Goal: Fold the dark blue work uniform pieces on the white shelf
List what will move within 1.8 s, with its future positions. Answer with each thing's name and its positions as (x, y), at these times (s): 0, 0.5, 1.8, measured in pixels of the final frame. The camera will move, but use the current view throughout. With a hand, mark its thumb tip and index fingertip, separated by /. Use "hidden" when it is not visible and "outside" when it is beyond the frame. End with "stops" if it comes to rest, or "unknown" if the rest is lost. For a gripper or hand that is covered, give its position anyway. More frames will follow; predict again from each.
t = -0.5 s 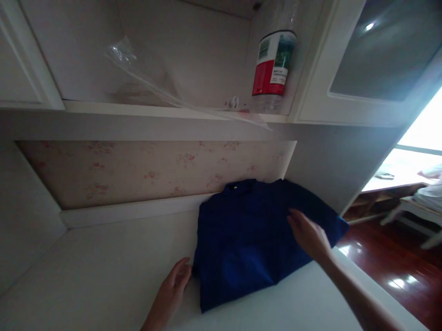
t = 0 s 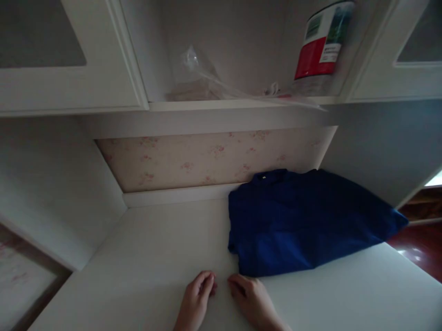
left hand: (213, 277)/(217, 281) (215, 278)/(219, 287) (218, 279)/(222, 290)

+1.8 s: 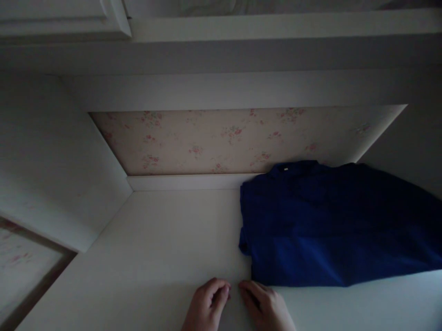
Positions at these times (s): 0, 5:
right hand: (242, 290)/(236, 293) outside

